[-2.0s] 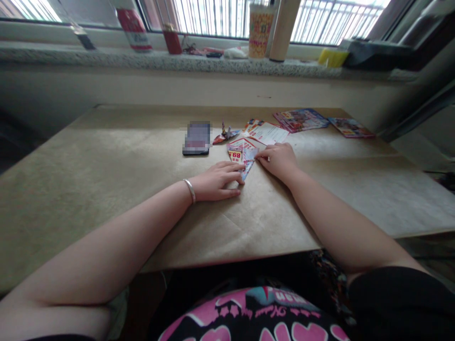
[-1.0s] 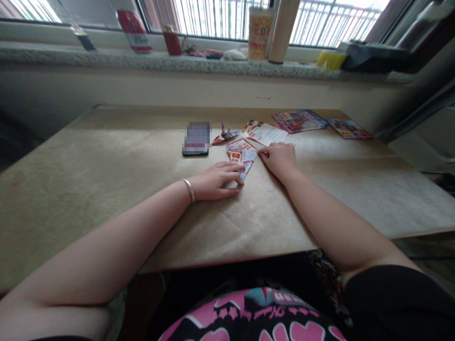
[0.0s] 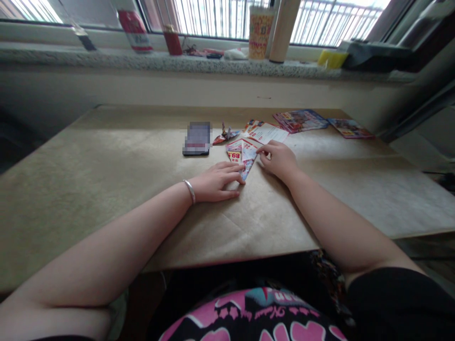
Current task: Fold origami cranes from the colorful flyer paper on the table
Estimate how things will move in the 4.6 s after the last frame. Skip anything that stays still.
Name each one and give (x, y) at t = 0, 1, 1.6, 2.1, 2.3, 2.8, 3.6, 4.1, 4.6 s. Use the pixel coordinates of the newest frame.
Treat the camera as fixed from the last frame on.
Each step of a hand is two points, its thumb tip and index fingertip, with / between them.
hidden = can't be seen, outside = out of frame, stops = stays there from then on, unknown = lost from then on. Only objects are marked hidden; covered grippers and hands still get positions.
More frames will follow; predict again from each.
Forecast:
red-bordered flyer paper with folds: (242, 158) (242, 158) (242, 158) (242, 158) (242, 158) (241, 158) (238, 166) stops
left hand: (238, 195)/(242, 187) (239, 194)/(243, 186) (234, 190)/(241, 177) (234, 190)/(240, 181) (235, 190)/(240, 182) (235, 190)/(239, 183) (233, 174)/(235, 158) (235, 176)/(234, 155) (234, 178)/(234, 151)
right hand: (261, 155)/(257, 156) (260, 153)/(257, 153) (252, 176)/(244, 178) (251, 184)/(243, 187) (251, 183)/(243, 188) (254, 162)/(252, 156) (240, 180)/(247, 152) (236, 183)/(243, 151) (239, 180)/(241, 147)

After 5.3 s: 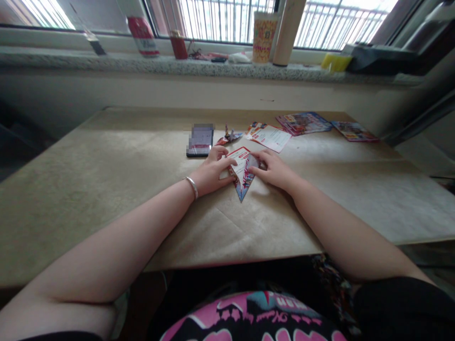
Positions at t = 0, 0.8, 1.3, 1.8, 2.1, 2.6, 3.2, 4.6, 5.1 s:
left hand: (236, 178)/(237, 167) (227, 164)/(226, 166) (229, 175)/(232, 163) (239, 184)/(240, 165) (242, 187)/(244, 169) (241, 188)/(245, 170) (242, 184)/(244, 169) (244, 180)/(244, 167) (246, 181)/(244, 167)
right hand: (248, 169)/(248, 154) (263, 166)/(262, 167) (264, 169)/(261, 173) (253, 183)/(247, 167) (255, 178)/(247, 162) (264, 165)/(253, 160) (259, 182)/(250, 173) (254, 168)/(253, 168) (257, 166)/(258, 168)

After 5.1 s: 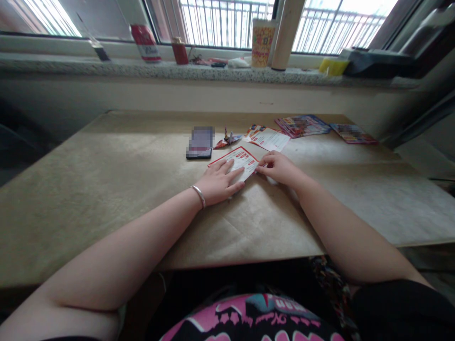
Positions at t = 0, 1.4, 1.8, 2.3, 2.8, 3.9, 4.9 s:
left hand: (244, 183)/(243, 169) (246, 193)/(253, 180) (246, 196)/(259, 184) (247, 202)/(258, 189) (247, 196)/(253, 184) (245, 190)/(250, 185) (248, 202)/(247, 162)
right hand: (255, 168)/(256, 170) (264, 164)/(267, 165) (264, 164)/(265, 163) (263, 163)/(263, 162) (261, 163)/(261, 164) (260, 160)/(260, 150) (253, 163)/(260, 168)

